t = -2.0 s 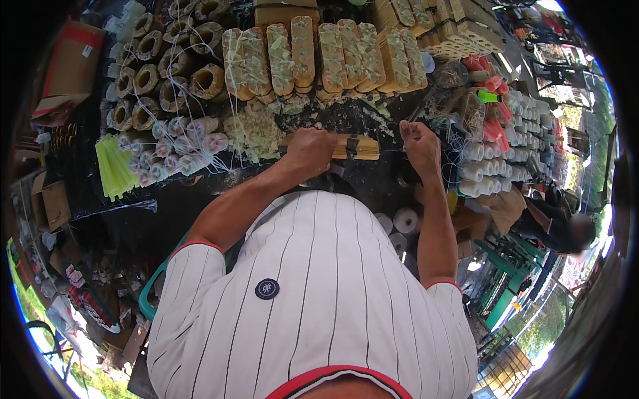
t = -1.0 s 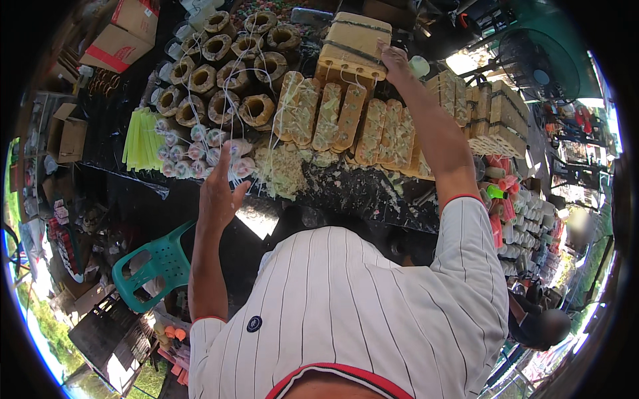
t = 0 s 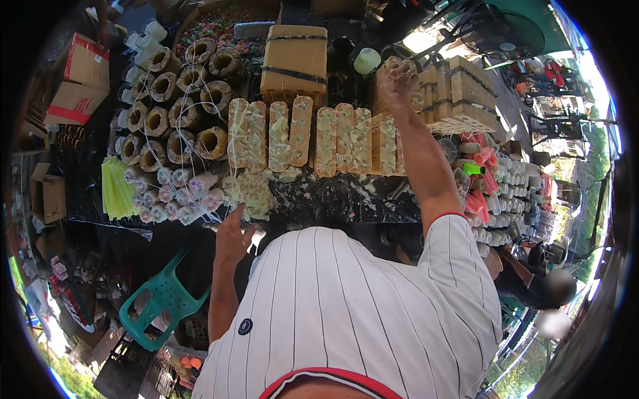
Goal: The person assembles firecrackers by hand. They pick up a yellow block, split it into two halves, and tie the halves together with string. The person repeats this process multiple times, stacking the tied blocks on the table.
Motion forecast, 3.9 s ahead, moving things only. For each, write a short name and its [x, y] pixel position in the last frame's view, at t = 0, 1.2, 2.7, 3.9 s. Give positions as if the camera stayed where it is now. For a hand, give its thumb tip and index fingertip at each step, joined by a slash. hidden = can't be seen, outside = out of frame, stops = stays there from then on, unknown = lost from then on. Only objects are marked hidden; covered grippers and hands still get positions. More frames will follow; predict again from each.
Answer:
yellow grooved mold half, empty: [385, 88] [381, 83] [336, 185] [361, 228]
yellow grooved mold half with yellow candles: [391, 88] [387, 84] [340, 181] [363, 223]
black rubber band: hidden hidden [334, 177] [382, 229]
left hand: [253, 226]/[242, 204] [390, 103]/[380, 53] [323, 226]/[323, 142] [346, 251]/[375, 217]
right hand: [386, 76]/[397, 65] [403, 85]/[418, 79] [392, 175]/[382, 156] [411, 175]/[407, 174]

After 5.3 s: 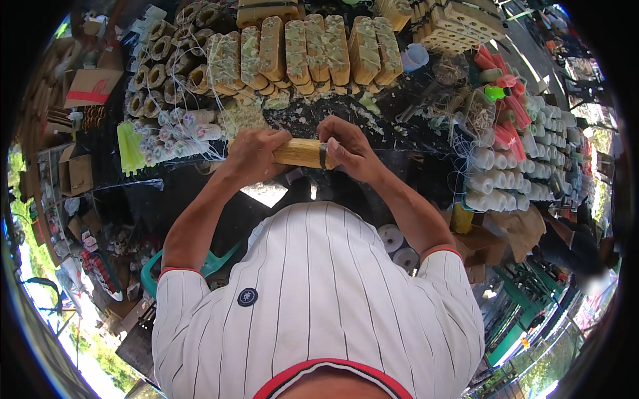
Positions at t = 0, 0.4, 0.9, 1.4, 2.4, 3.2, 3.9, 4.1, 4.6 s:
yellow grooved mold half, empty: [298, 157] [304, 153] [307, 136] [313, 152] [323, 148] [314, 147] [312, 151] [311, 145] [314, 154]
yellow grooved mold half with yellow candles: [298, 149] [304, 144] [309, 131] [312, 150] [323, 149] [314, 149] [312, 152] [312, 147] [315, 156]
dark flat metal scraper: hidden hidden hidden hidden [404, 121] [320, 178] [327, 151] [299, 156] [300, 119]
left hand: [279, 165]/[287, 141] [290, 161]/[293, 142] [296, 151]/[289, 132] [306, 159]/[302, 149] [295, 147]/[311, 145] [287, 146]/[305, 146] [282, 148]/[302, 146] [279, 151]/[299, 149] [278, 152]/[299, 150]
right hand: [323, 143]/[325, 142] [322, 128]/[341, 144] [406, 106]/[403, 120] [389, 114]/[415, 91] [419, 121]/[423, 105] [339, 188]/[319, 175] [333, 153]/[317, 141] [312, 163]/[295, 152] [304, 126]/[302, 118]

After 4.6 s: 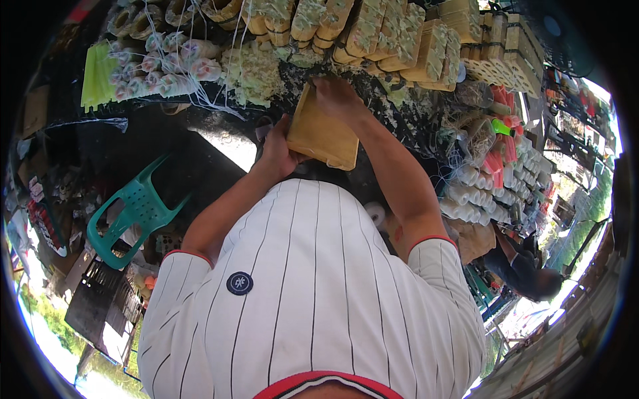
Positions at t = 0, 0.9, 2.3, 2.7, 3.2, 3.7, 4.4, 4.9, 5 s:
yellow grooved mold half, empty: [324, 128] [329, 129] [333, 108] [344, 103] [347, 129] [332, 125] [315, 123] stops
yellow grooved mold half with yellow candles: [324, 130] [329, 131] [331, 111] [343, 107] [349, 135] [336, 131] [316, 120] stops
dark flat metal scraper: [316, 84] [311, 84] [355, 115] [356, 114] [370, 122] [340, 132] [316, 141] [305, 112] [323, 90]
left hand: [285, 115]/[306, 118] [313, 130]/[317, 128] [316, 137]/[302, 93] [320, 127]/[346, 106] [316, 147]/[336, 120] [307, 149]/[319, 120] [296, 112]/[290, 108] [279, 109]/[296, 106] [280, 110]/[299, 108]
right hand: [319, 93]/[317, 83] [322, 103]/[317, 89] [359, 125]/[357, 118] [361, 127]/[356, 120] [376, 133]/[380, 113] [349, 163]/[353, 133] [332, 160]/[327, 135] [315, 128]/[314, 102] [320, 112]/[320, 89]

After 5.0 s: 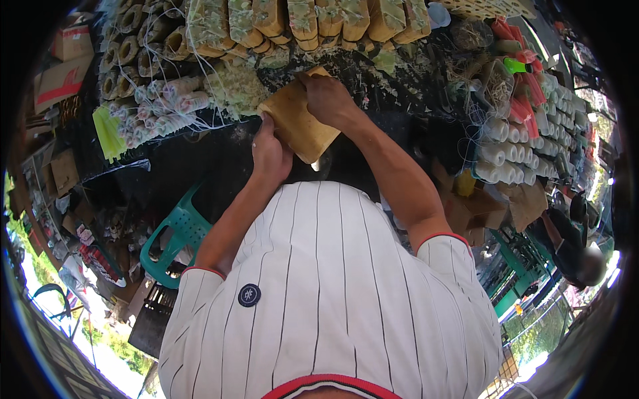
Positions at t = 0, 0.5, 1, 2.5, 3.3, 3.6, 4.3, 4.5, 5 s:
yellow grooved mold half, empty: [303, 116] [307, 115] [309, 114] [318, 109] [301, 119] [301, 121] [307, 118] [317, 109] [338, 87]
yellow grooved mold half with yellow candles: [303, 113] [308, 112] [309, 111] [319, 106] [301, 117] [301, 119] [307, 116] [320, 105] [345, 81]
dark flat metal scraper: [302, 82] [319, 106] [344, 119] [352, 123] [346, 103] [340, 98] [344, 81] [416, 67] [409, 76]
left hand: [264, 115]/[285, 107] [284, 113]/[291, 107] [285, 109]/[291, 103] [310, 124]/[302, 107] [282, 146]/[288, 126] [283, 147]/[290, 129] [298, 136]/[297, 121] [321, 112]/[318, 109] [343, 75]/[317, 51]
right hand: [306, 105]/[299, 83] [329, 119]/[327, 97] [358, 141]/[346, 114] [354, 139]/[361, 107] [349, 116]/[350, 96] [345, 112]/[343, 91] [351, 92]/[352, 80] [417, 74]/[415, 70] [400, 77]/[408, 61]

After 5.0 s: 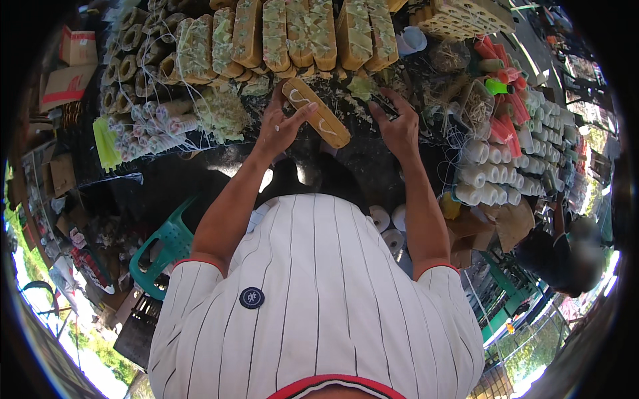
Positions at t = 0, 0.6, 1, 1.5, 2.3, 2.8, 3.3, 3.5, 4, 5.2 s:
yellow grooved mold half, empty: [313, 116] [309, 121] [310, 117] [310, 118] [310, 117] [310, 117] [307, 117] [305, 119] [303, 121] [278, 146]
yellow grooved mold half with yellow candles: [319, 110] [315, 115] [316, 111] [317, 112] [317, 112] [316, 111] [319, 110] [315, 112] [315, 113] [331, 100]
dark flat metal scraper: [384, 104] [374, 113] [368, 118] [369, 163] [360, 159] [355, 165] [353, 159] [396, 136] hidden hidden
left hand: [316, 105]/[295, 80] [308, 113]/[293, 84] [311, 109]/[295, 81] [310, 107]/[297, 85] [310, 107]/[297, 83] [311, 109]/[297, 83] [308, 109]/[298, 85] [305, 112]/[294, 87] [318, 131]/[285, 84] [264, 162]/[257, 136]
right hand: [375, 105]/[385, 89] [322, 130]/[320, 111] [367, 134]/[371, 101] [369, 171]/[368, 158] [360, 170]/[360, 167] [357, 174]/[358, 166] [356, 171]/[356, 168] [393, 141]/[401, 135] [329, 145]/[332, 115] [346, 125]/[349, 109]

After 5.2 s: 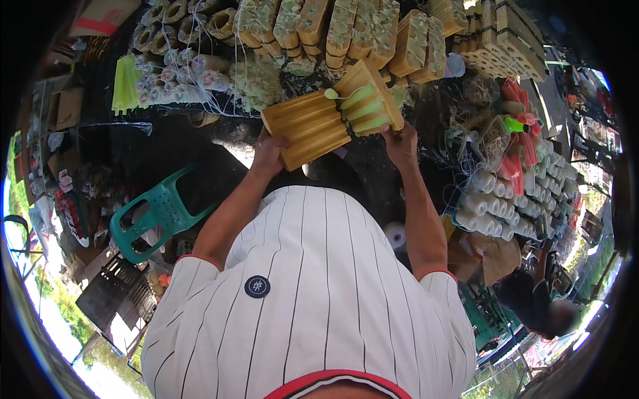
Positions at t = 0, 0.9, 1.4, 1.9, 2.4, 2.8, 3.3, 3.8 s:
yellow grooved mold half, empty: [305, 129] [250, 120] [302, 13] [310, 11] stops
yellow grooved mold half with yellow candles: [367, 98] [354, 119] [351, 116] [349, 115] [346, 110] [346, 111] [347, 114] [345, 121]
left hand: [288, 140]/[286, 114] [210, 142]/[216, 114] outside outside [361, 144]/[371, 111] [359, 141]/[369, 113] [309, 121]/[304, 111] [318, 128]/[319, 123]
right hand: [377, 123]/[381, 111] [398, 132]/[378, 123] [372, 140]/[377, 149] [390, 120]/[390, 121] [384, 118]/[386, 127] [387, 121]/[383, 127] [368, 114]/[392, 103] [358, 98]/[381, 99]

